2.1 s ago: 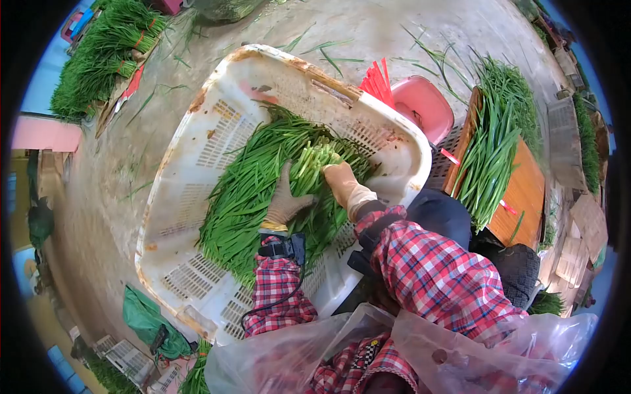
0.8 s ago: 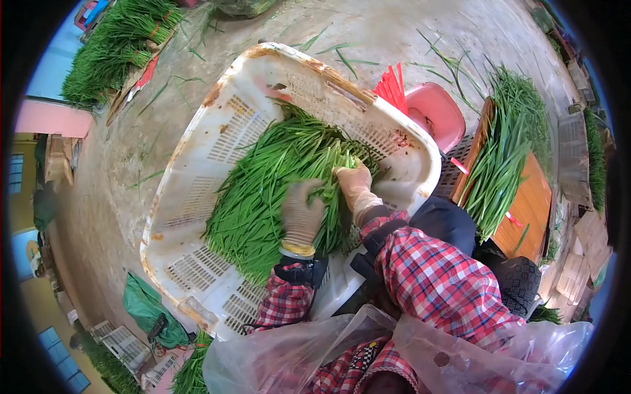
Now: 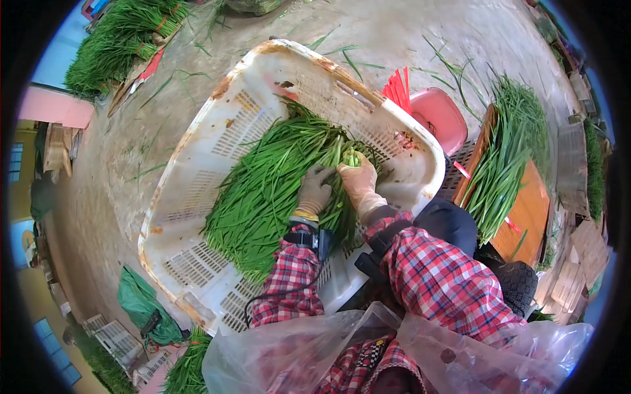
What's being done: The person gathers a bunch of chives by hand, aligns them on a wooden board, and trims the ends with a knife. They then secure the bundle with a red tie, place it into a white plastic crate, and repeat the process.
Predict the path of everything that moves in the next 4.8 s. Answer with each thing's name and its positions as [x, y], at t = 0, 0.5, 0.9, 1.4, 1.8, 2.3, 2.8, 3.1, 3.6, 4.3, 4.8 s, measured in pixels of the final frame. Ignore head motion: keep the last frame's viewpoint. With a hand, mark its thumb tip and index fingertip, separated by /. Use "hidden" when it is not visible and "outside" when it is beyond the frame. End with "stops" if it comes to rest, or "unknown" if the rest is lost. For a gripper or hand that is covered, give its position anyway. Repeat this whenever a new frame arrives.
bunch of green chives: [339, 187] [336, 191] [336, 193] [341, 191] [384, 258] [513, 322] [542, 326] [538, 322] [531, 324] [552, 310] [570, 275]
left hand: [326, 185]/[332, 171] [286, 159]/[283, 152] [299, 160]/[294, 150] [334, 173]/[330, 148] [335, 181]/[332, 151] [492, 351]/[525, 245] [530, 340]/[550, 297] [536, 328]/[546, 294] [535, 313]/[528, 303] [544, 323]/[546, 307] [565, 287]/[562, 278]
right hand: [339, 164]/[349, 154] [340, 167]/[344, 163] [338, 167]/[344, 162] [336, 168]/[341, 163] [391, 237]/[386, 206] [564, 283]/[565, 241] [564, 326]/[574, 288] [556, 316]/[562, 291] [552, 322]/[561, 288] [574, 285]/[579, 272] [566, 271]/[569, 267]

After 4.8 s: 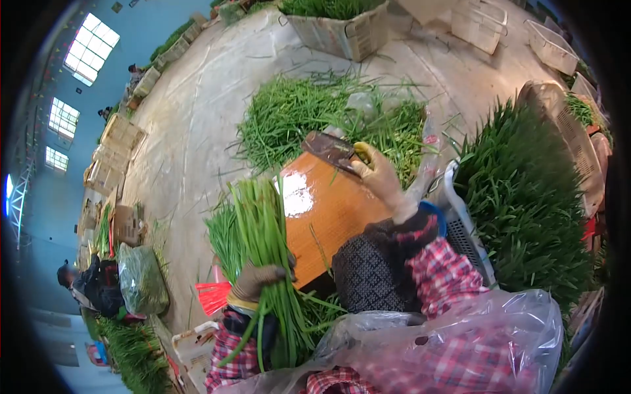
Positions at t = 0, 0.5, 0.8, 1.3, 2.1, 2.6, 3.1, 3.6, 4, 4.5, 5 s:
bunch of green chives: [268, 261] [298, 182] [297, 198] [299, 204] [299, 198] [203, 196] [247, 298] [237, 331] [255, 340] [265, 379] outside
dark cleaver knife: [337, 155] [335, 150] [384, 144] [360, 180] [348, 158] [336, 152] [338, 166] stops
left hand: [282, 272]/[289, 257] [291, 200]/[286, 161] [313, 198]/[318, 168] [312, 199]/[320, 175] [310, 196]/[309, 170] [206, 177]/[200, 165] [255, 299]/[242, 276] [249, 333]/[229, 311] [278, 330]/[234, 319] outside/[261, 388] outside
right hand: [351, 167]/[355, 147] [351, 167]/[357, 156] [388, 175]/[393, 160] [379, 202]/[381, 184] [363, 181]/[368, 171] [357, 174]/[347, 156] [320, 229]/[303, 221] [280, 271]/[271, 244] [231, 354]/[227, 286] [212, 380]/[187, 322] outside

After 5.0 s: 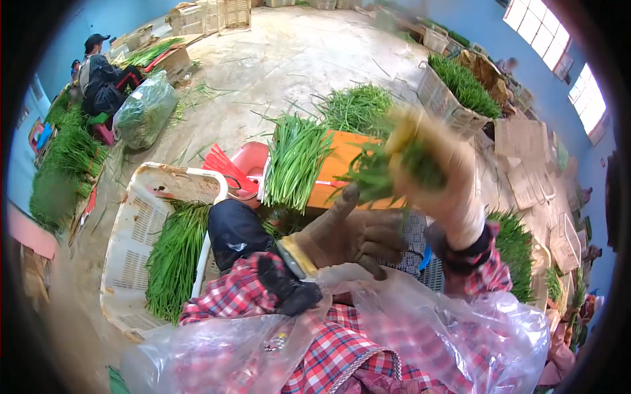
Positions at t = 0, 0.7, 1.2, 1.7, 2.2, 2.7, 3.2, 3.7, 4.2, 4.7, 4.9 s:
bunch of green chives: [394, 169] [296, 165] [331, 128] [364, 124] [323, 120] [259, 155] [219, 181] [223, 181] [206, 189] [205, 190] [197, 191]
left hand: [352, 188]/[402, 210] [276, 143]/[309, 136] [340, 168]/[331, 130] [340, 209]/[326, 151] [302, 152]/[330, 117] [222, 137]/[255, 94] [159, 141]/[172, 110] [161, 154]/[179, 122] [140, 165]/[151, 141] [144, 160]/[156, 141] [145, 160]/[157, 143]
right hand: [392, 167]/[383, 127] [324, 282]/[296, 254] [320, 156]/[334, 110] [347, 133]/[359, 107] [314, 134]/[312, 105] [325, 95]/[320, 65] [306, 207]/[294, 171] [287, 213]/[273, 207] [308, 210]/[295, 215] [310, 190]/[302, 184] [337, 190]/[329, 187]

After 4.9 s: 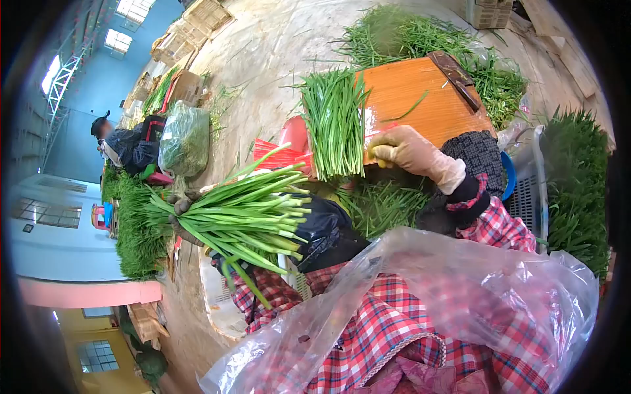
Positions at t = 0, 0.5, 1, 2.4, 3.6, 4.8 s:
bunch of green chives: [232, 215] [242, 203] [241, 212] [237, 192] [249, 199] [251, 192]
left hand: [174, 216]/[173, 198] [186, 209]/[188, 192] [195, 200]/[200, 185] [204, 214]/[211, 202] [196, 216]/[199, 201] [206, 215]/[212, 203]
right hand: [368, 156]/[360, 154] [335, 172]/[331, 170] [358, 196]/[342, 177] [377, 203]/[364, 192] [306, 192]/[299, 180] [351, 179]/[345, 164]

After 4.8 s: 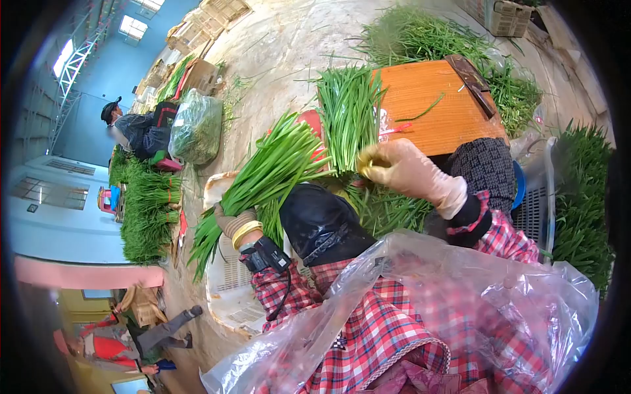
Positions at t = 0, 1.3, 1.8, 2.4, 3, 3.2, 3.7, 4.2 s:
bunch of green chives: [261, 182] [253, 123] [377, 29] [396, 156] [350, 154] [351, 153] [357, 155] [361, 152]
left hand: [214, 202]/[222, 190] [282, 123]/[282, 103] [278, 123]/[296, 109] [369, 121]/[418, 106] [357, 190]/[364, 162] [355, 193]/[363, 167] [359, 199]/[361, 168] [366, 203]/[372, 169]
right hand: [365, 174]/[360, 159] [252, 157]/[233, 102] [327, 7]/[302, 7] [391, 202]/[370, 192] [389, 251]/[368, 238] [432, 197]/[433, 190] [483, 77]/[476, 76] [437, 101]/[432, 91]

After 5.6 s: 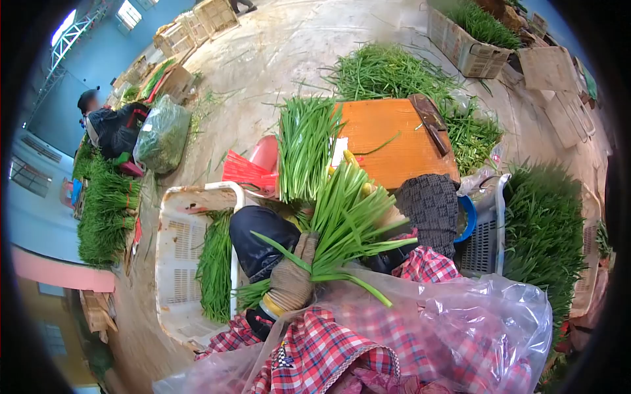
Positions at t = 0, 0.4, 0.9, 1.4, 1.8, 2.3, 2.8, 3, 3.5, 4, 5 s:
bunch of green chives: [330, 231] [329, 226] [341, 213] [320, 225] [338, 224] [445, 76] [339, 111] [317, 104] [313, 104] [337, 133] [317, 143]
left hand: [318, 268]/[309, 233] [315, 271]/[304, 215] [344, 224]/[338, 184] [342, 216]/[336, 186] [342, 232]/[345, 220] [311, 253]/[309, 242] [319, 115]/[358, 105] [315, 115]/[343, 107] [329, 134]/[326, 119] [270, 164]/[263, 162] [318, 173]/[288, 156]
right hand: [366, 179]/[335, 165] [365, 175]/[339, 160] [360, 174]/[341, 162] [355, 188]/[359, 154] [385, 155]/[382, 137] [488, 2]/outside [331, 190]/[305, 195] [331, 189]/[309, 151] [306, 108]/[334, 87] [330, 133]/[334, 125] [310, 145]/[331, 134]

